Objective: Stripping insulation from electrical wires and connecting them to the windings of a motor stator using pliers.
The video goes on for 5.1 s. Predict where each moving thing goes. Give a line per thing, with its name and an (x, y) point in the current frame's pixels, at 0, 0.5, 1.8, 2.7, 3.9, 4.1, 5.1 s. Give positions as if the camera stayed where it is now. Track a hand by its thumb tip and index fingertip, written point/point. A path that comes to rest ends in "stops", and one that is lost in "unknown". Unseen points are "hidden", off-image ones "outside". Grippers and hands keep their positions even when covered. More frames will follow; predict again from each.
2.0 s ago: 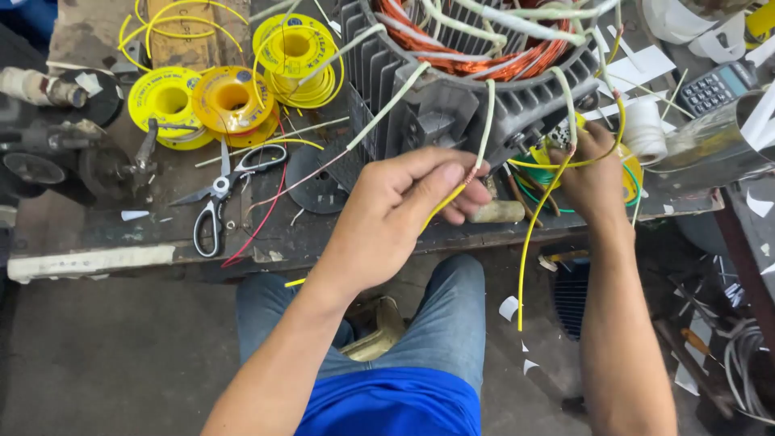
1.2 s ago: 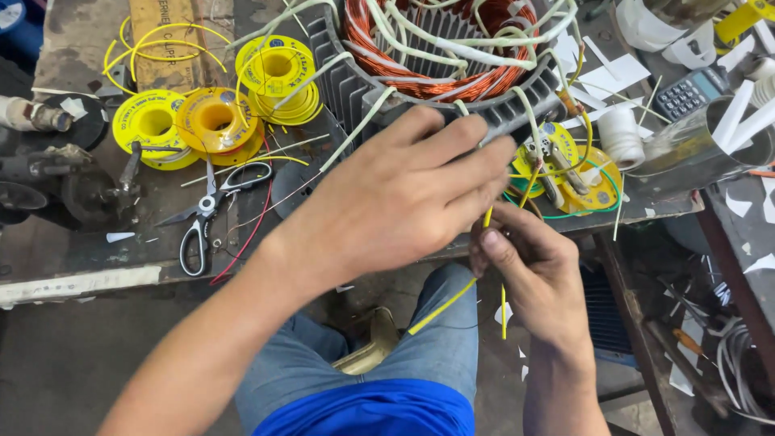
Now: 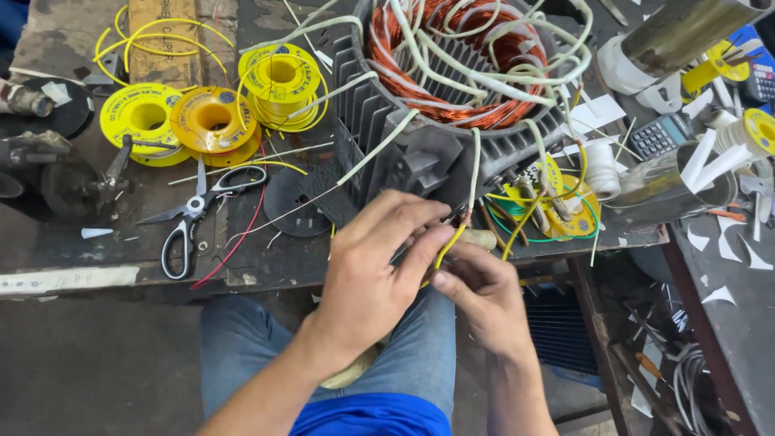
yellow lead wire: (443, 252) (457, 314) (437, 299) (480, 322) (609, 332) (604, 321) (502, 275)
thin copper wire strand: (454, 242) (464, 254) (480, 226) (491, 215) (639, 356) (649, 368) (568, 313)
left hand: (446, 226)/(448, 212) (463, 246)/(469, 238) (455, 216)/(487, 191) (488, 207)/(468, 212) (497, 191)/(506, 192) (501, 196)/(510, 189) (442, 230)/(464, 222)
right hand: (435, 280)/(433, 244) (462, 271)/(466, 258) (462, 241)/(463, 203) (492, 207)/(490, 211) (518, 243)/(523, 217) (513, 243)/(512, 219) outside/(763, 316)

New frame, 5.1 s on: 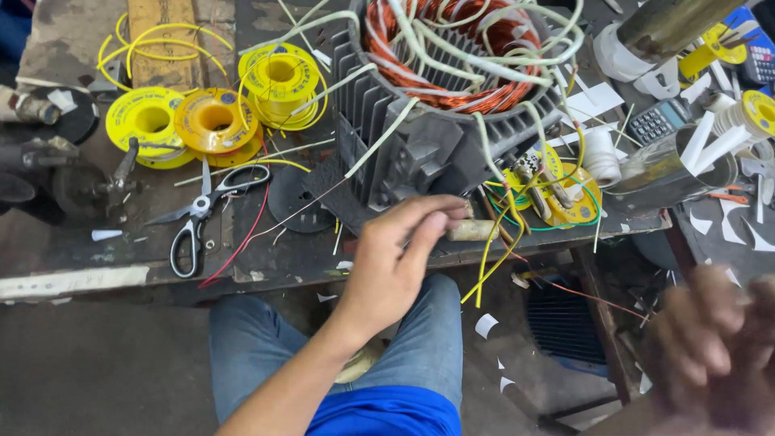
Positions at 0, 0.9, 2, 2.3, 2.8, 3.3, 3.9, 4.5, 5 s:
yellow lead wire: (504, 257) (455, 278) (462, 272) (419, 304) (430, 304) (437, 296) (445, 285) (487, 263) (487, 263)
brown-handled cutting pliers: (496, 218) (507, 211) (629, 318) (470, 269) (474, 272) (469, 278) (468, 275) (503, 305) (612, 123)
thin copper wire strand: (569, 291) (482, 351) (478, 351) (461, 302) (454, 283) (454, 282) (456, 283) hidden hidden
left hand: (443, 214)/(464, 207) (450, 221)/(458, 212) (449, 217)/(456, 209) (446, 218)/(457, 204) (454, 220)/(460, 207) (461, 221)/(467, 213) (460, 220)/(465, 216) (463, 283)/(464, 278) (494, 328)/(494, 307)
right hand: outside/(762, 284) (490, 218)/(507, 204) (641, 381)/(595, 386) (481, 322)/(453, 318) (482, 319)/(459, 325) (478, 323)/(457, 345) (474, 315)/(458, 340) (459, 358)/(469, 358) (590, 149)/(586, 137)

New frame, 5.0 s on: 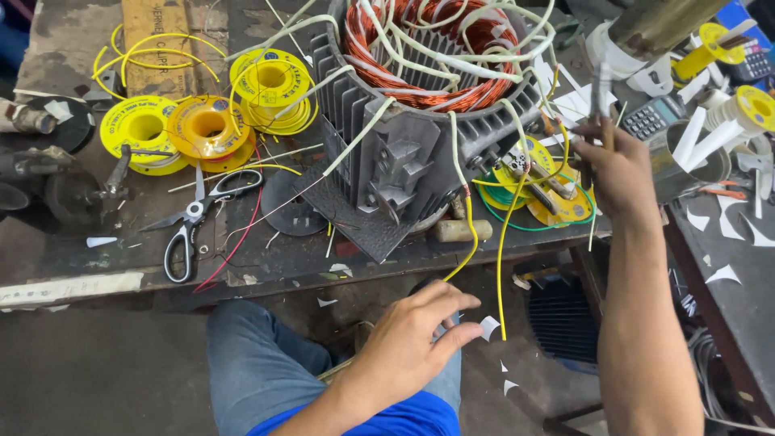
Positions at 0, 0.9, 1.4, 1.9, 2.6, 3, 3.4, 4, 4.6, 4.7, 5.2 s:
yellow lead wire: (467, 257) (467, 257) (467, 257) (417, 288) (295, 284) (300, 285) (299, 286) (305, 288) (294, 299) (297, 299) (308, 300)
brown-handled cutting pliers: (598, 121) (546, 122) stops
metal wire stripper with pale handles: (535, 179) (535, 179) (550, 174) (576, 162) (424, 247) (442, 247) (438, 244) (465, 240) (483, 238) stops
left hand: (480, 329)/(481, 307) (453, 357)/(454, 348) (385, 218)/(394, 207) (434, 221)/(453, 213) (420, 215)/(428, 211) (423, 215)/(428, 213) (421, 215)/(426, 213) (423, 214)/(427, 212) (422, 217)/(427, 212) (426, 217)/(431, 213) (432, 216)/(434, 210)
right hand: (577, 147)/(572, 136) (574, 132)/(585, 162) (530, 166)/(549, 166) (586, 179)/(586, 158) (485, 295)/(474, 234) (489, 292)/(477, 237) (492, 290)/(481, 227) (536, 295)/(495, 224) (488, 289)/(482, 225) (501, 291)/(486, 225) (530, 297)/(498, 221)

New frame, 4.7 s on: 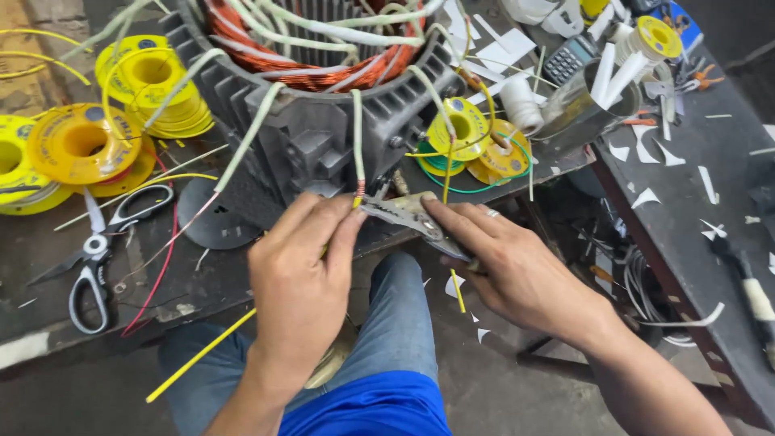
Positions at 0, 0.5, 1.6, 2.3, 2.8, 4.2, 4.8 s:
yellow lead wire: (236, 325) (242, 322) (245, 342) (285, 319) (354, 253) stops
yellow lead wire: (184, 176) (184, 176) (184, 176) (184, 176) (184, 176) (193, 150) (25, 387)
metal wire stripper with pale handles: (421, 226) (440, 220) (445, 224) (475, 119) (471, 143) (471, 143) (474, 122)
left hand: (358, 208)/(363, 202) (364, 206)/(366, 198) (369, 209)/(378, 205) (363, 186)/(372, 191) (24, 350)/(53, 328) (171, 148)/(165, 142) outside/(24, 400)
right hand: (454, 264)/(427, 200) (483, 263)/(439, 193) (467, 268)/(435, 202) (457, 130)/(472, 108) (504, 202)/(527, 154) (547, 186)/(539, 165) (469, 132)/(478, 102)

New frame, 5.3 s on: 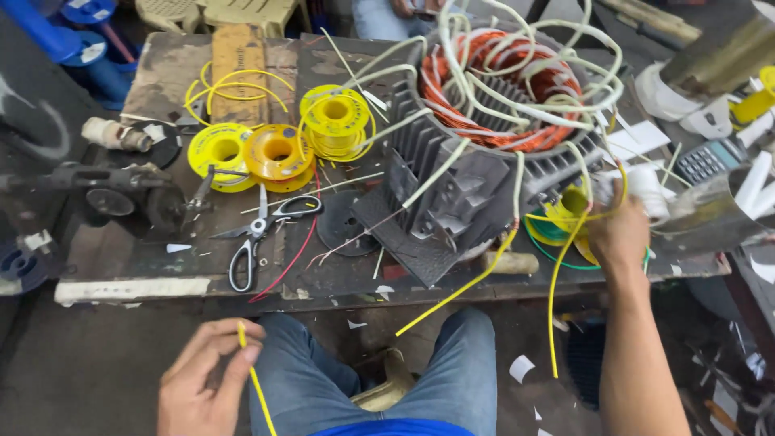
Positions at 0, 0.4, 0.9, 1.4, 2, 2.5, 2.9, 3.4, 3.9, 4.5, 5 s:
motor stator with copper windings: (490, 136) (481, 137) (486, 142) (475, 162) stops
yellow lead wire: (257, 385) (425, 269) (474, 285) (378, 362) (287, 316) (253, 285) (308, 394) (335, 329) (338, 332) (342, 329) (344, 327)
metal wire stripper with pale handles: (593, 212) (685, 279) (638, 341) (444, 397) (368, 369) (367, 376) (371, 361) (371, 363) (368, 362) (370, 363) (373, 358)
left hand: (254, 345)/(261, 346) (425, 273)/(421, 275) (474, 286)/(475, 287) (377, 374)/(390, 349) (288, 324)/(301, 310) (262, 287)/(267, 278) (323, 331)/(338, 332) (336, 336)/(346, 342) (338, 338)/(348, 341) (339, 337)/(345, 344) (342, 336)/(349, 339)
right hand: (592, 203)/(614, 180) (732, 272)/(674, 248) (625, 406)/(614, 322) (450, 393)/(429, 413) (378, 412)/(365, 361) (374, 415)/(364, 366) (368, 404)/(357, 375) (369, 403)/(358, 358) (368, 402)/(359, 352) (367, 394)/(365, 341) (370, 377)/(366, 337)

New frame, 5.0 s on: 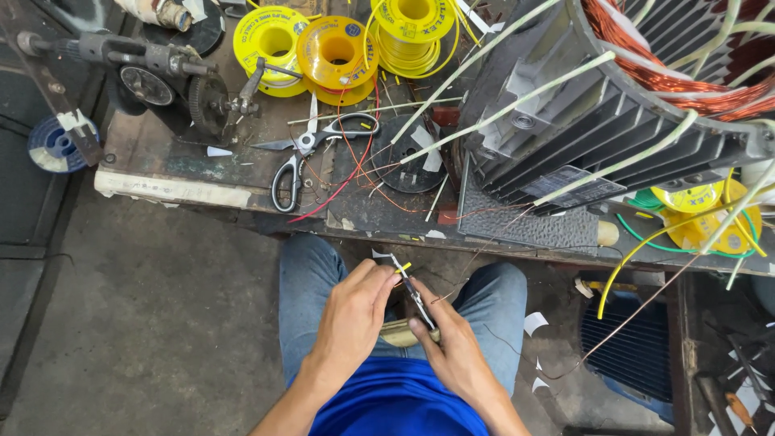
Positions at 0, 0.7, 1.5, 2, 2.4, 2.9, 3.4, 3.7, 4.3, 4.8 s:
yellow lead wire: (400, 270) (338, 294) (343, 288) (424, 276) (426, 285) (320, 270) (315, 265) (434, 267) (425, 317) (471, 303)
metal wire stripper with pale handles: (418, 303) (430, 305) (428, 304) (437, 307) (434, 315) (432, 313) (428, 310) (446, 291) (463, 296) (444, 313)
left hand: (392, 277)/(397, 280) (405, 283)/(398, 299) (407, 280)/(408, 290) (417, 282)/(420, 291) (420, 289)/(423, 292) (418, 290)/(414, 287) (415, 283)/(413, 285) (438, 266)/(436, 272) (453, 248)/(459, 255) (443, 242)/(452, 245)
right hand: (412, 321)/(411, 279) (424, 317)/(429, 330) (421, 315)/(426, 326) (433, 315)/(433, 315) (429, 334)/(424, 320) (429, 340)/(423, 331) (425, 326)/(429, 330) (440, 309)/(440, 326) (436, 292)/(441, 308) (431, 291)/(432, 283)

